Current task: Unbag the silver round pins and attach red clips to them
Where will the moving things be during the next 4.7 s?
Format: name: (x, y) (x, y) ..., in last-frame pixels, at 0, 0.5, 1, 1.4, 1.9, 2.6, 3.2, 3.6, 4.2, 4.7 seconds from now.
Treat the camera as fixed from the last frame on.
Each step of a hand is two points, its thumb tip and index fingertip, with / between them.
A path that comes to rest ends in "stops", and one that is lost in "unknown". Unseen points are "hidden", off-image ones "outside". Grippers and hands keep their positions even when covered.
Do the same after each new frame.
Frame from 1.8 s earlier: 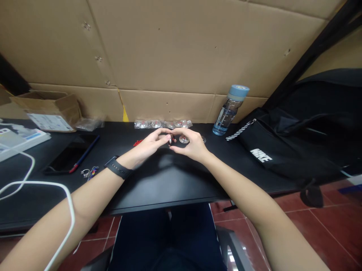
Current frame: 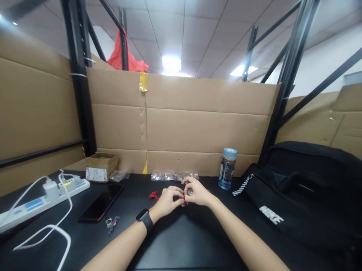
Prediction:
silver round pin: (184, 203) (179, 200) (179, 202) (180, 203) (180, 202) (178, 202) (178, 202) (179, 201) (180, 203) (178, 191)
small clear plastic bag: (120, 175) (120, 175) (120, 175) (120, 175) (120, 175) (124, 173) (149, 165) (181, 189) stops
left hand: (186, 201)/(186, 202) (179, 195)/(180, 198) (178, 198)/(180, 200) (181, 202)/(183, 204) (180, 199)/(182, 195) (121, 182)/(121, 174) (147, 172)/(149, 164) (182, 202)/(183, 198) (182, 198)/(182, 201) (180, 189)/(179, 189)
right hand: (184, 200)/(186, 198) (197, 192)/(195, 189) (194, 197)/(189, 195) (195, 194)/(190, 197) (196, 193)/(192, 191) (195, 193)/(192, 191) (196, 194)/(191, 193) (194, 196)/(192, 193) (194, 190)/(192, 192) (186, 188)/(186, 189)

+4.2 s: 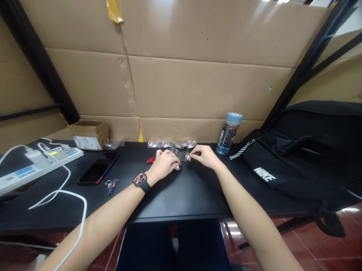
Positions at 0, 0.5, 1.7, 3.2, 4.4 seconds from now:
silver round pin: (178, 166) (176, 157) (178, 164) hidden hidden
silver round pin: (188, 157) (181, 157) (184, 163) (189, 159) (185, 162)
left hand: (180, 163)/(180, 165) (177, 155)/(176, 155) (178, 165)/(178, 165) (182, 171)/(186, 166) (180, 171)/(186, 169)
right hand: (191, 156)/(190, 158) (184, 154)/(183, 155) (181, 171)/(178, 161) (190, 163)/(189, 159) (191, 164)/(188, 159)

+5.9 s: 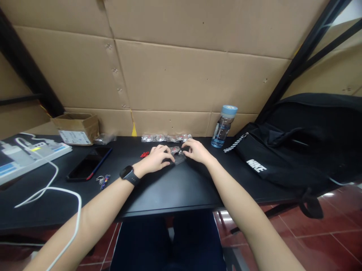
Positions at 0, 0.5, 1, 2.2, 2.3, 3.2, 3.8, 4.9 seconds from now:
small clear plastic bag: (178, 154) (175, 153) (173, 150) (174, 153) (174, 154) (173, 155) (173, 153) (136, 142)
left hand: (169, 163)/(174, 162) (167, 154)/(168, 155) (167, 153)/(168, 143) (170, 153)/(171, 153) (170, 153)/(171, 153) (171, 158)/(173, 154) (172, 154)/(172, 155) (139, 147)/(140, 142)
right hand: (184, 152)/(182, 149) (178, 158)/(178, 156) (180, 153)/(180, 155) (182, 156)/(173, 152) (181, 157)/(173, 152) (175, 160)/(174, 154) (174, 156)/(173, 153) (178, 154)/(175, 150)

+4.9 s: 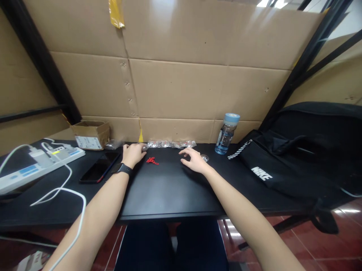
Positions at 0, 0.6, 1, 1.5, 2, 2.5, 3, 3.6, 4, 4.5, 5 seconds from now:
silver round pin: (205, 158) (205, 158) (205, 158) (198, 153) (203, 157) (203, 157) (191, 153) (181, 156) stops
small red clip: hidden hidden hidden hidden hidden (153, 161) (161, 158) (173, 154) (176, 155) (178, 155) (179, 156)
left hand: (145, 152)/(146, 148) (142, 152)/(139, 149) (144, 152)/(143, 148) (130, 145)/(126, 141) unknown
right hand: (182, 160)/(180, 155) (181, 163)/(179, 158) (182, 164)/(179, 159) (194, 155)/(192, 151) (205, 161)/(200, 157) (205, 159)/(201, 153) (195, 159)/(188, 149) (183, 160)/(180, 151) stops

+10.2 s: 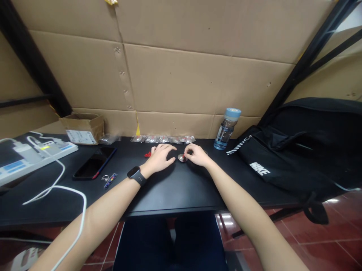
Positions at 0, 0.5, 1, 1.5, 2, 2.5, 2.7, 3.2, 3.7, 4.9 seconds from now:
silver round pin: (205, 154) (205, 154) (203, 153) (203, 153) (186, 148) (179, 150) stops
small red clip: hidden hidden hidden (155, 156) (171, 148) (177, 151) (175, 150) (175, 149) (177, 150) (178, 151)
left hand: (174, 158)/(176, 151) (163, 150)/(166, 147) (147, 147)/(150, 146) (155, 158)/(155, 158) (171, 149)/(171, 150) (177, 152)/(178, 153) stops
right hand: (186, 155)/(185, 156) (202, 148)/(199, 145) (204, 156)/(200, 152) (206, 156)/(201, 150) (186, 155)/(185, 144) (180, 156)/(180, 144) stops

